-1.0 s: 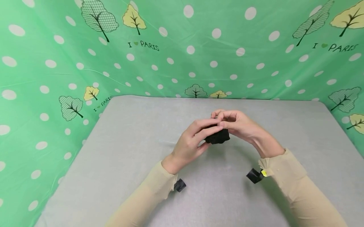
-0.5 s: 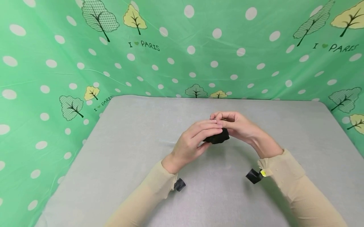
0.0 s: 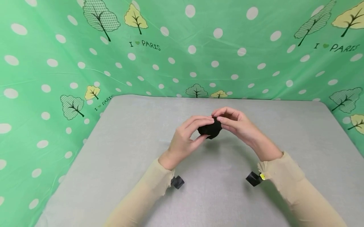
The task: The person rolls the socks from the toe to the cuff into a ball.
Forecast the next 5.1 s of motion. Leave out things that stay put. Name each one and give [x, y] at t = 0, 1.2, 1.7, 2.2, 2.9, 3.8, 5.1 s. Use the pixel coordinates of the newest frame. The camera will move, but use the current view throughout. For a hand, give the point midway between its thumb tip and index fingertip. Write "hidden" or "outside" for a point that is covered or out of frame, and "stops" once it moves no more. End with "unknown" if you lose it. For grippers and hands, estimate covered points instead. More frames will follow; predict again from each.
black rolled sock bundle: [210, 129] [202, 123] [199, 119] [202, 117] [205, 113] [206, 122] [204, 127]
left hand: [210, 128] [197, 117] [187, 113] [192, 114] [199, 112] [204, 120] [201, 120]
right hand: [215, 118] [214, 136] [213, 133] [217, 127] [216, 125] [215, 120] [212, 130]

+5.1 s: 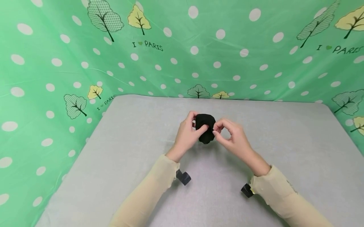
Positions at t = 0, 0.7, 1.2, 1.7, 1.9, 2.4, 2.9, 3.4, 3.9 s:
black rolled sock bundle: [205, 127] [207, 121] [204, 122] [208, 123] [207, 124] [205, 124] [208, 124] [212, 126] [213, 126]
left hand: [203, 121] [204, 120] [200, 121] [204, 123] [204, 123] [201, 124] [202, 123] [210, 123] [207, 125]
right hand: [213, 130] [215, 127] [210, 137] [217, 130] [216, 132] [216, 133] [218, 129] [210, 120] [214, 119]

